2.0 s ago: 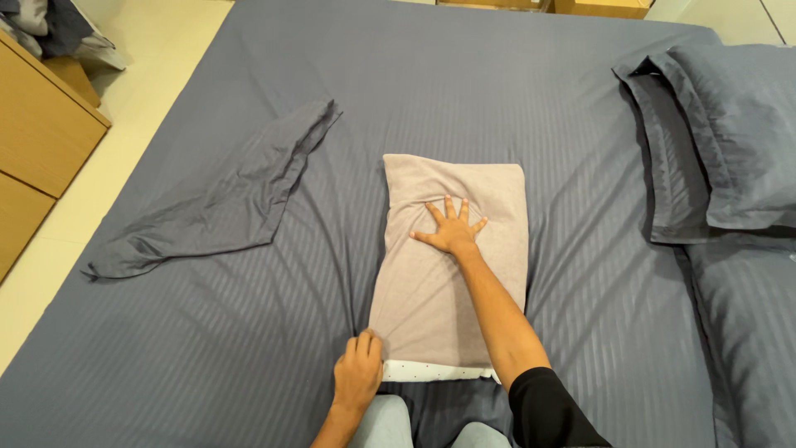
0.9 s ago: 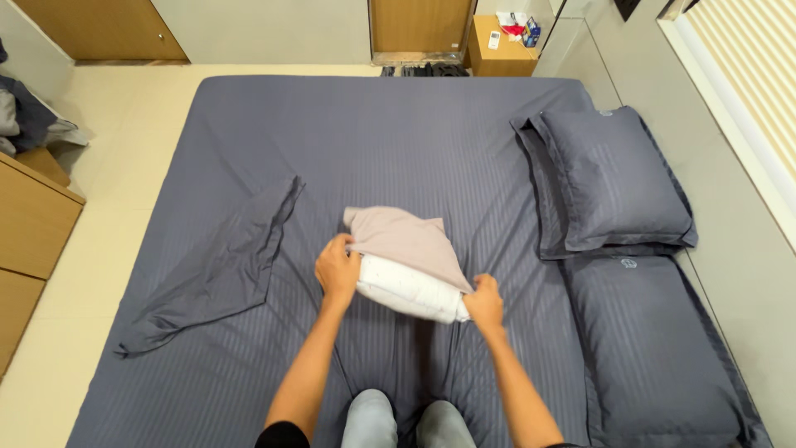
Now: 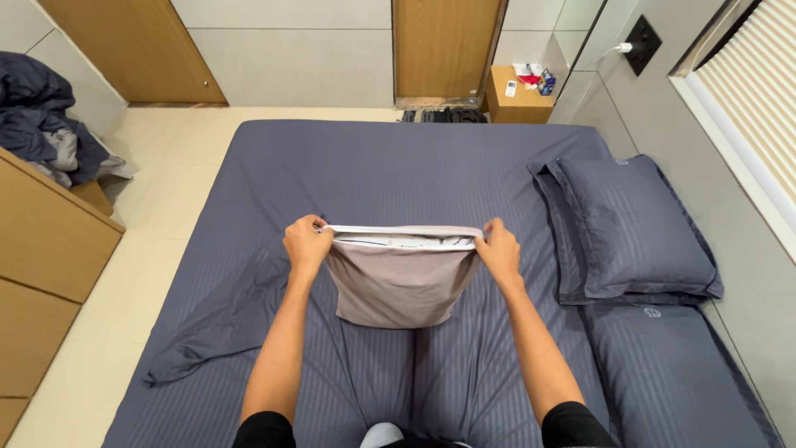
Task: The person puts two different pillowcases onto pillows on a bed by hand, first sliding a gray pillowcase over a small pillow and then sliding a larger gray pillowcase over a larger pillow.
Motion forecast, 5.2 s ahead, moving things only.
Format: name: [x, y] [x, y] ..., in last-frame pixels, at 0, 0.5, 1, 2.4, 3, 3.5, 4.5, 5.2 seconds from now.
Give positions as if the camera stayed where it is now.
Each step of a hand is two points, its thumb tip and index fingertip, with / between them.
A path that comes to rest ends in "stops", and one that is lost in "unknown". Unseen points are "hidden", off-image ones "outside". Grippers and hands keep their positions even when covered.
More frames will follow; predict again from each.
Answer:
pillow in beige cover: [400, 276] [395, 284] [407, 275] [391, 284] [397, 300] [395, 298] [400, 253] [403, 250]
left hand: [321, 227]/[320, 223] [325, 269]/[326, 258] [327, 272]/[318, 267] [391, 280]/[383, 252] [389, 299]/[380, 270] [395, 277]/[400, 266] [370, 303]/[363, 272] [386, 304]/[393, 267]
right hand: [481, 232]/[490, 227] [455, 233]/[456, 228] [329, 278]/[330, 266] [432, 249]/[434, 251] [484, 273]/[481, 276] [442, 256]/[425, 267] [402, 298]/[430, 268] [393, 296]/[413, 261]

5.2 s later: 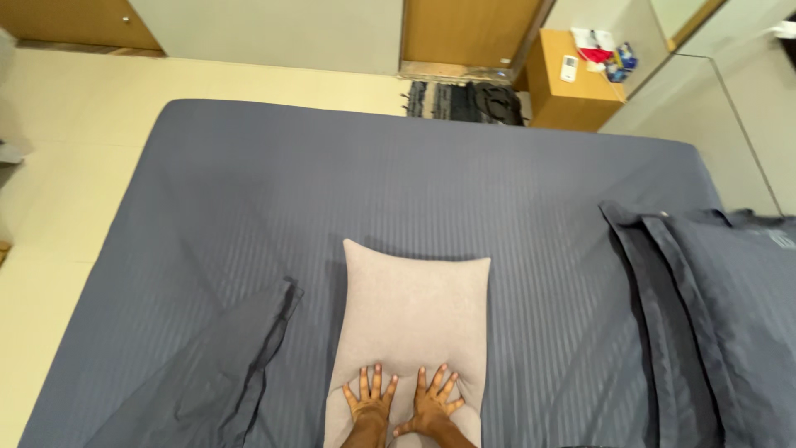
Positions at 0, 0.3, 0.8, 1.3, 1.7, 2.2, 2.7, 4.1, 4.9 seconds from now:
pillow in beige cover: [410, 348] [409, 339] [402, 362] outside outside outside outside hidden hidden
dark gray pillowcase: [211, 386] [211, 386] [211, 386] [211, 386] [211, 386] [211, 386] [171, 404] outside outside
left hand: outside/[394, 375] [380, 424]/[390, 375] [377, 435]/[388, 360] outside/[350, 409] outside outside outside outside outside
right hand: [393, 435]/[424, 366] [388, 421]/[418, 363] [385, 415]/[419, 353] [411, 439]/[460, 401] outside outside outside outside outside

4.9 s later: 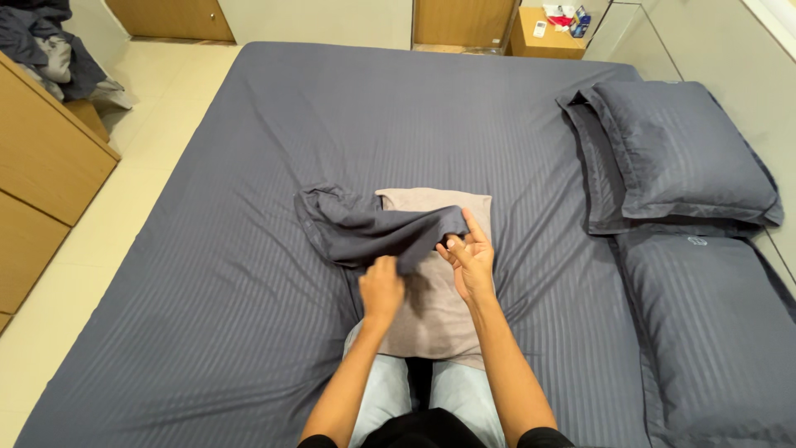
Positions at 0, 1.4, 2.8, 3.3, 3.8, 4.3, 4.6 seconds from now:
dark gray pillowcase: [377, 231] [430, 233] [437, 246] [435, 240] [424, 205] [431, 80] [416, 145]
left hand: [396, 276]/[393, 261] [412, 207]/[402, 175] [416, 258]/[409, 245] [362, 237]/[366, 229] [344, 161]/[349, 167] [337, 110]/[329, 74] [393, 234]/[360, 227]
right hand: [450, 241]/[464, 210] [482, 191]/[499, 144] [426, 278]/[431, 265] [474, 261]/[477, 240] [507, 171]/[508, 176] [541, 112]/[541, 81] [472, 242]/[504, 239]

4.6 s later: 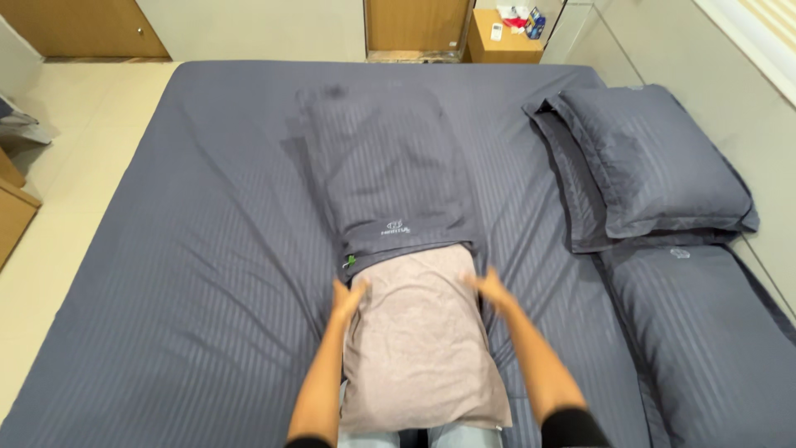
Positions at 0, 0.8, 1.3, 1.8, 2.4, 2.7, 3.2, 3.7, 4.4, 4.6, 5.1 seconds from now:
pillow in beige cover: [420, 339] [424, 381] [423, 354] [434, 387] [434, 375] [434, 375] [434, 375] [451, 385] [433, 387] [435, 387] [439, 389]
dark gray pillowcase: [388, 174] [388, 174] [388, 207] [382, 234] [386, 242] [391, 242] [397, 247] [398, 242] [391, 244] [399, 251] [399, 253]
left hand: [371, 276]/[334, 269] [352, 340]/[342, 334] [363, 264]/[361, 263] [377, 306]/[376, 292] [355, 331]/[349, 315] [361, 322]/[352, 314] [368, 356]/[361, 343] [434, 327]/[418, 292] [400, 312]/[401, 307] [404, 319]/[401, 316] [397, 325]/[395, 326]
right hand: [459, 276]/[490, 266] [462, 348]/[471, 320] [397, 325]/[418, 299] [405, 314]/[429, 285] [464, 283]/[471, 268] [483, 276]/[478, 277] [509, 308]/[508, 292] [508, 304]/[504, 299] [494, 315]/[493, 312] [480, 292]/[472, 296] [493, 311]/[498, 302]

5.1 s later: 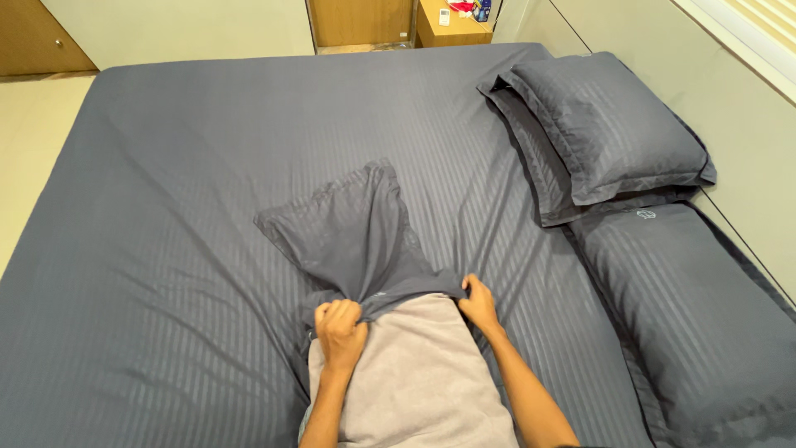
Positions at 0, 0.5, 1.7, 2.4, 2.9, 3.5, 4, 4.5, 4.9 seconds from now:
pillow in beige cover: [413, 377] [410, 377] [415, 414] stops
dark gray pillowcase: [358, 245] [359, 244] [363, 251] [358, 258] [364, 258] [366, 269] [360, 270] [358, 274] [369, 269]
left hand: [362, 319]/[359, 320] [364, 311]/[361, 302] [311, 345]/[306, 339] [324, 344]/[322, 341] [338, 353]/[332, 345] [310, 378]/[306, 371] [340, 361]/[344, 349] [319, 361]/[320, 356] [331, 370]/[329, 359]
right hand: [464, 292]/[467, 283] [447, 283]/[453, 280] [458, 324]/[462, 313] [446, 292]/[441, 280] [449, 304]/[450, 300] [472, 337]/[482, 334] [398, 345]/[396, 323] [448, 327]/[436, 316] [460, 335]/[461, 329]

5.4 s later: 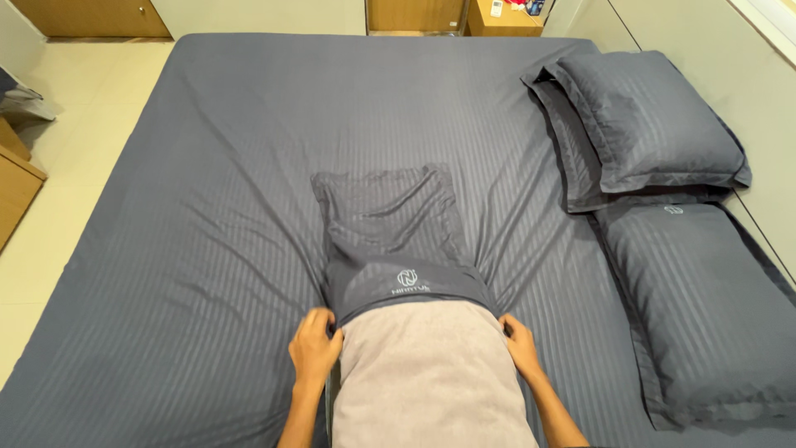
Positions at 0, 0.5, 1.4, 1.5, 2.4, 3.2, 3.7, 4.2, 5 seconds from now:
dark gray pillowcase: [398, 239] [397, 246] [401, 257] [397, 263] [399, 268] [391, 273] [401, 270] [403, 277] [398, 265]
left hand: [338, 327]/[331, 318] [358, 332]/[365, 323] [347, 351]/[347, 344] [338, 353]/[338, 345] [356, 320]/[353, 313] [338, 322]/[339, 309] [352, 323]/[349, 308] [342, 344]/[344, 344] [343, 317]/[344, 317]
right hand: [491, 330]/[497, 330] [461, 296]/[455, 297] [484, 325]/[490, 321] [488, 342]/[495, 338] [473, 332]/[466, 317] [439, 323]/[441, 323] [472, 304]/[478, 313] [494, 341]/[497, 349] [470, 305]/[470, 308]

